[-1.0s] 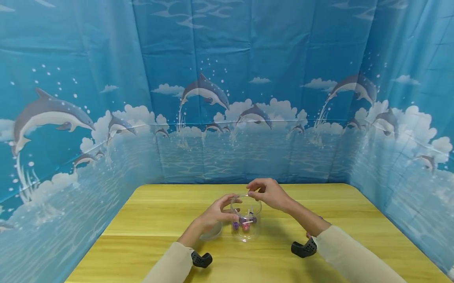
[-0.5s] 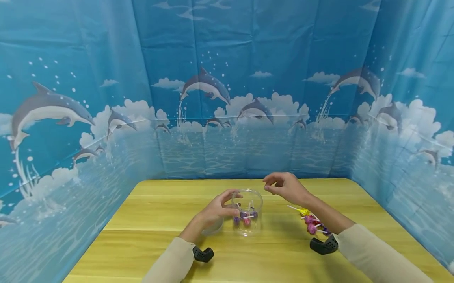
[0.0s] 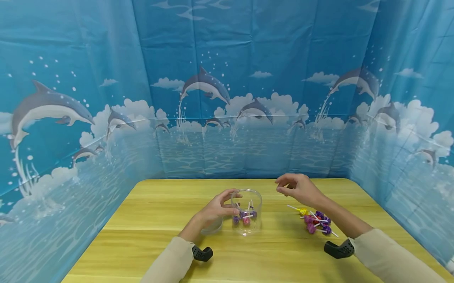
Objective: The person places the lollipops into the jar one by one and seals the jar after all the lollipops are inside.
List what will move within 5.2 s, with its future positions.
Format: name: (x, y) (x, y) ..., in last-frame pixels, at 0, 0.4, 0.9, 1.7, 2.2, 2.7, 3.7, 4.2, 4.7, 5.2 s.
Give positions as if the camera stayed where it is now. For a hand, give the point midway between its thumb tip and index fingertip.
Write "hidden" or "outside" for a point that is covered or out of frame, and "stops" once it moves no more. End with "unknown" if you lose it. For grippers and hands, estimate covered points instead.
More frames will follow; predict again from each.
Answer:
red lollipop: hidden hidden hidden hidden hidden (318, 217) (317, 206) (309, 198) (292, 190) (271, 189)
right hand: (283, 187) (295, 191) (311, 201) (339, 223) (338, 232) (339, 226) (339, 211) (330, 203) (314, 194) (292, 191)

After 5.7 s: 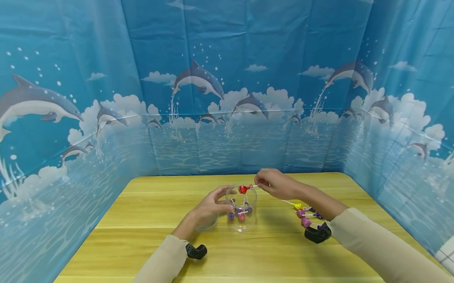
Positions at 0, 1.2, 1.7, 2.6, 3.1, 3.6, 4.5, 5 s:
red lollipop: (243, 189) (234, 222) stops
purple lollipop: (322, 228) (322, 228) (322, 228) (322, 228) (322, 228) (322, 228) (322, 227) (316, 214)
right hand: (264, 186) (248, 196) (257, 192) (284, 191) (304, 199) (319, 211) (339, 215) (336, 208)

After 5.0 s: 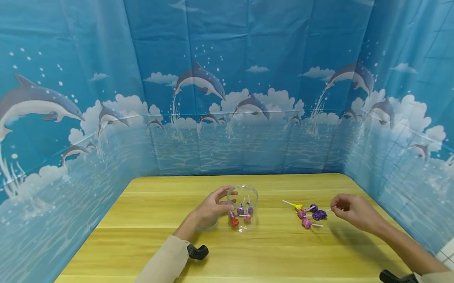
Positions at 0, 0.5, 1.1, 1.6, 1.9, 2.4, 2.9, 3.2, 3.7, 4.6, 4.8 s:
purple lollipop: (318, 215) (306, 204) (290, 196) (274, 189) (265, 187) (243, 197) (235, 202) (234, 205) (235, 213) stops
right hand: (338, 209) (328, 199) (310, 190) (294, 183) (285, 180) (261, 187) (246, 191) (244, 190) (251, 188) (282, 187) (290, 188)

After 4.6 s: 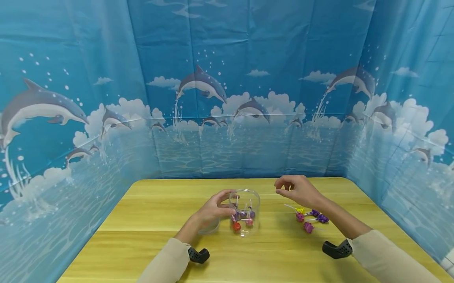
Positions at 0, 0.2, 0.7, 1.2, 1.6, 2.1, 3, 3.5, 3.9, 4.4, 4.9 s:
pink lollipop: (309, 227) (309, 227) (309, 227) (309, 227) (310, 225) (313, 221) (289, 196) (276, 191) (262, 189) (246, 195) (239, 203)
right hand: (283, 190) (291, 191) (308, 198) (318, 215) (324, 229) (325, 219) (303, 193) (289, 188) (275, 186) (257, 192) (247, 198)

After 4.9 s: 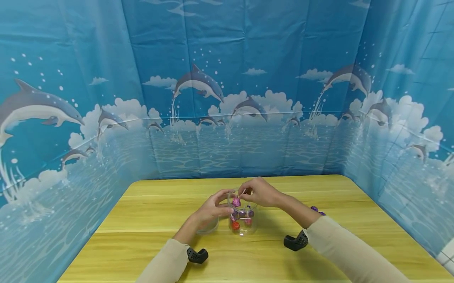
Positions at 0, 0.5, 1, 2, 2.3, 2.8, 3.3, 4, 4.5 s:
pink lollipop: (237, 202) (243, 218) stops
purple lollipop: (322, 214) (322, 214) (322, 214) (322, 214) (322, 214) hidden hidden (308, 206) (290, 186)
right hand: (246, 197) (247, 195) (256, 191) (295, 192) (308, 203) (309, 219) (313, 216) (312, 198) (302, 178)

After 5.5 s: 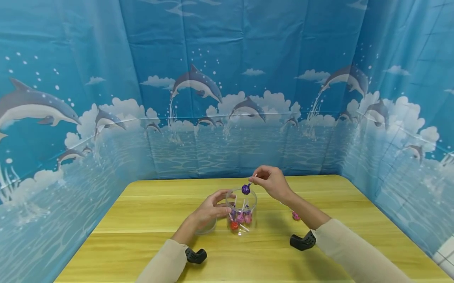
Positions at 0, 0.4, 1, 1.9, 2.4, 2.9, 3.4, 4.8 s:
purple lollipop: (246, 189) (240, 198) (240, 212) stops
purple lollipop: (311, 210) (311, 210) (311, 210) (311, 210) (311, 210) hidden hidden (303, 200)
right hand: (257, 179) (249, 187) (254, 186) (285, 187) (303, 194) (306, 206) (307, 214) (309, 190)

